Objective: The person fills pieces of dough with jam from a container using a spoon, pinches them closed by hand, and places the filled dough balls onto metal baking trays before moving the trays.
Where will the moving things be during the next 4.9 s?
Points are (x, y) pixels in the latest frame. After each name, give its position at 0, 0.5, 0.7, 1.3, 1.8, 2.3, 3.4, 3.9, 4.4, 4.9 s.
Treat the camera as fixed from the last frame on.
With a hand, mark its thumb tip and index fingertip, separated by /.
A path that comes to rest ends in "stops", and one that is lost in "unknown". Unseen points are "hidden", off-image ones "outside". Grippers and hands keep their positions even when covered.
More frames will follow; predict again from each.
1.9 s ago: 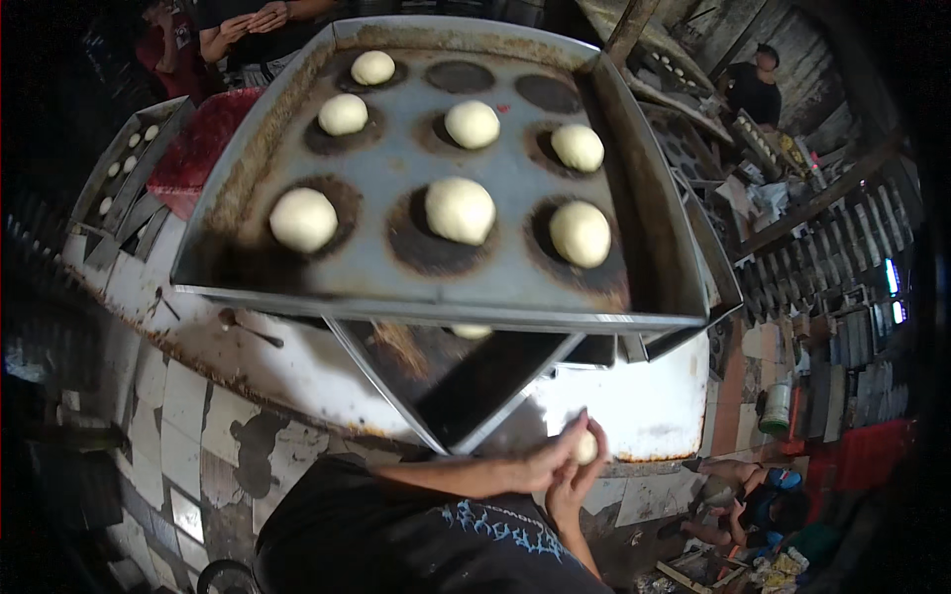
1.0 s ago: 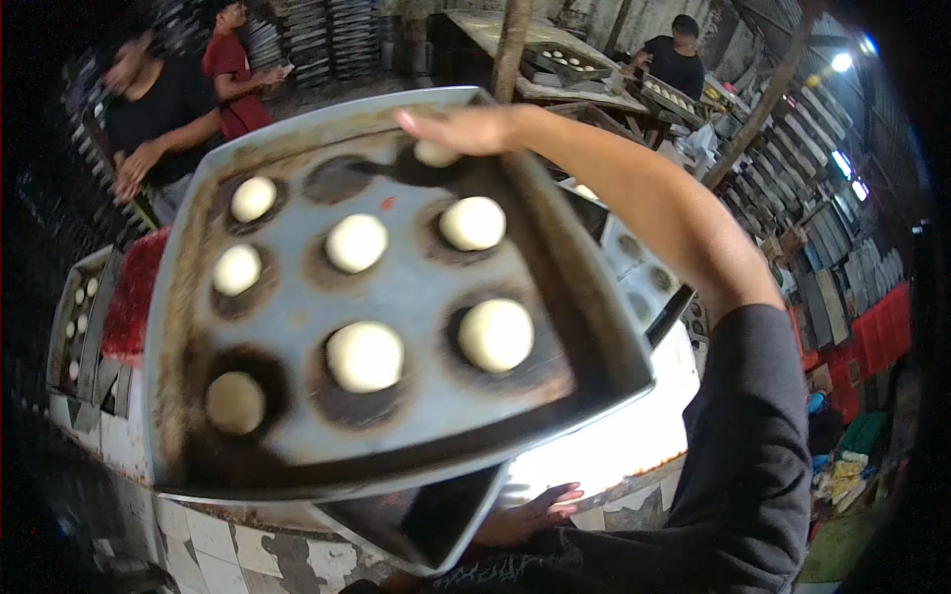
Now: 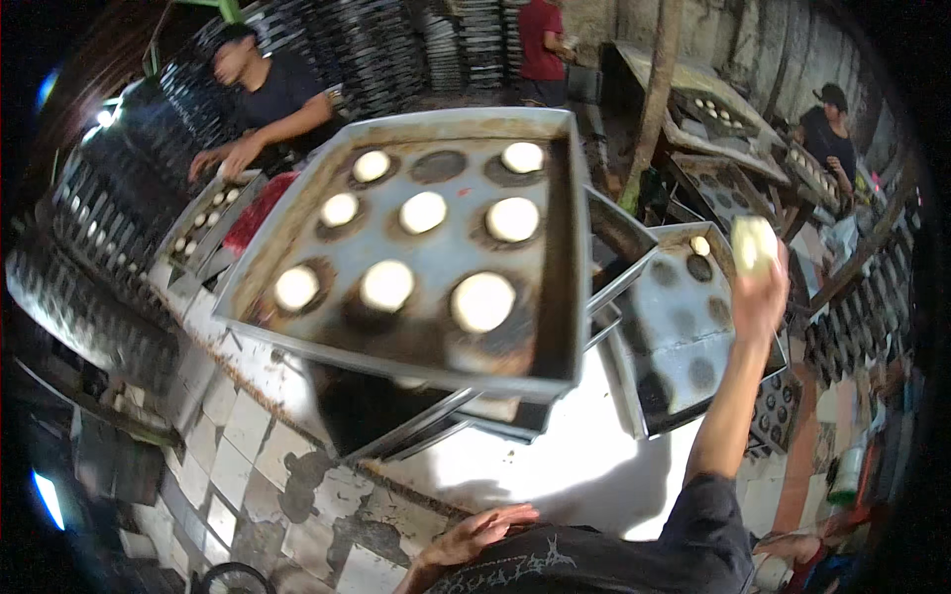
piece of dough: (753, 242) (289, 531) (282, 506) (261, 374) (236, 311) (237, 291) (232, 401) (277, 494) outside (537, 549)
metal spoon: (300, 362) (300, 362) (300, 362) (267, 336) (261, 283) (259, 232) (311, 368) stops
left hand: (504, 528)/(524, 508) (310, 527)/(313, 509) (292, 509)/(294, 487) (277, 385)/(280, 372) (231, 321)/(253, 311) (235, 302)/(250, 292) (243, 408)/(254, 388) (294, 490)/(310, 480) outside (539, 519)/(566, 529)
right hand: (765, 264)/(756, 243) (303, 561)/(298, 550) (273, 454)/(277, 454) (272, 339)/(275, 334) (312, 244)/(316, 247) (255, 229)/(261, 229) (245, 383)/(252, 382) (299, 505)/(303, 490) outside (545, 553)/(557, 549)

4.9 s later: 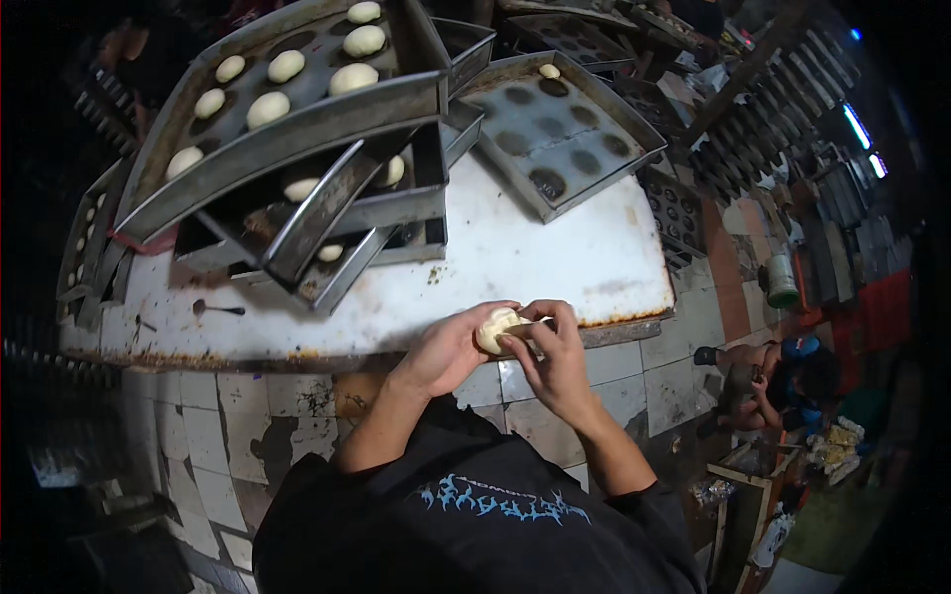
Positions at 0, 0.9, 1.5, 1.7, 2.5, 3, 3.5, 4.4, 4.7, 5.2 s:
piece of dough: (499, 330) (528, 317) (384, 427) (357, 429) (434, 193) (300, 35) (289, 34) stops
left hand: (485, 305)/(517, 310) (514, 302)/(522, 285) (381, 433)/(398, 411) (355, 419)/(363, 402) (386, 411)/(436, 367) (257, 359)/(297, 335) (282, 380)/(314, 357) (430, 438)/(452, 415) (444, 416)/(471, 409) (642, 459)/(646, 457)
right hand: (511, 341)/(520, 326) (539, 312)/(535, 299) (404, 438)/(402, 429) (376, 438)/(369, 432) (390, 254)/(419, 138) (296, 35)/(319, 13) outside outside outside outside

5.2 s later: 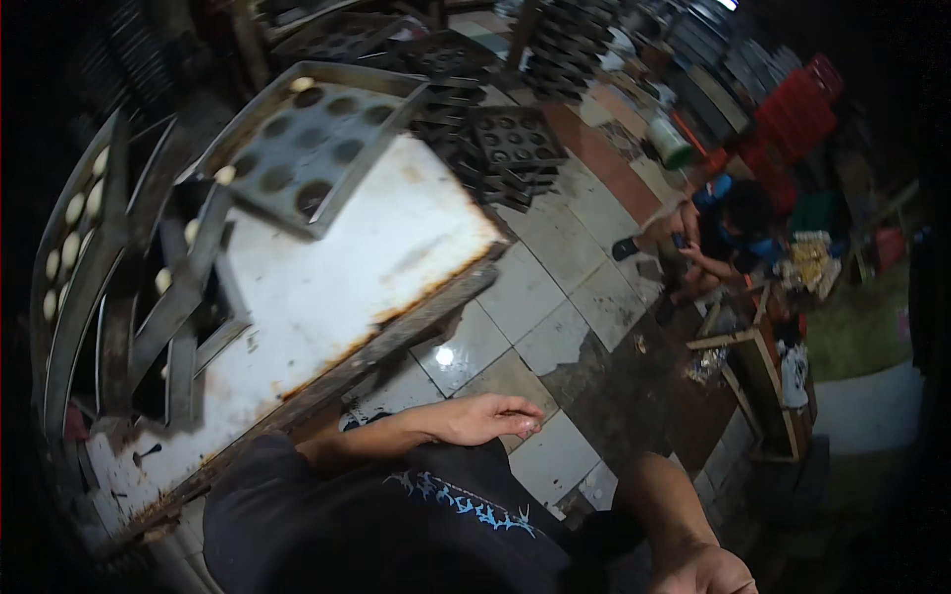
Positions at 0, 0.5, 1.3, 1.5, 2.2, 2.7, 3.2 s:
left hand: (529, 429)/(545, 419) (610, 263)/(618, 264) (490, 53)/(489, 58) (456, 38)/(456, 41) (360, 37)/(364, 45) (365, 54)/(366, 67) (315, 15)/(311, 28)
right hand: outside (820, 317)/(805, 287) outside outside outside (363, 4)/(361, 2) (383, 13)/(380, 11)

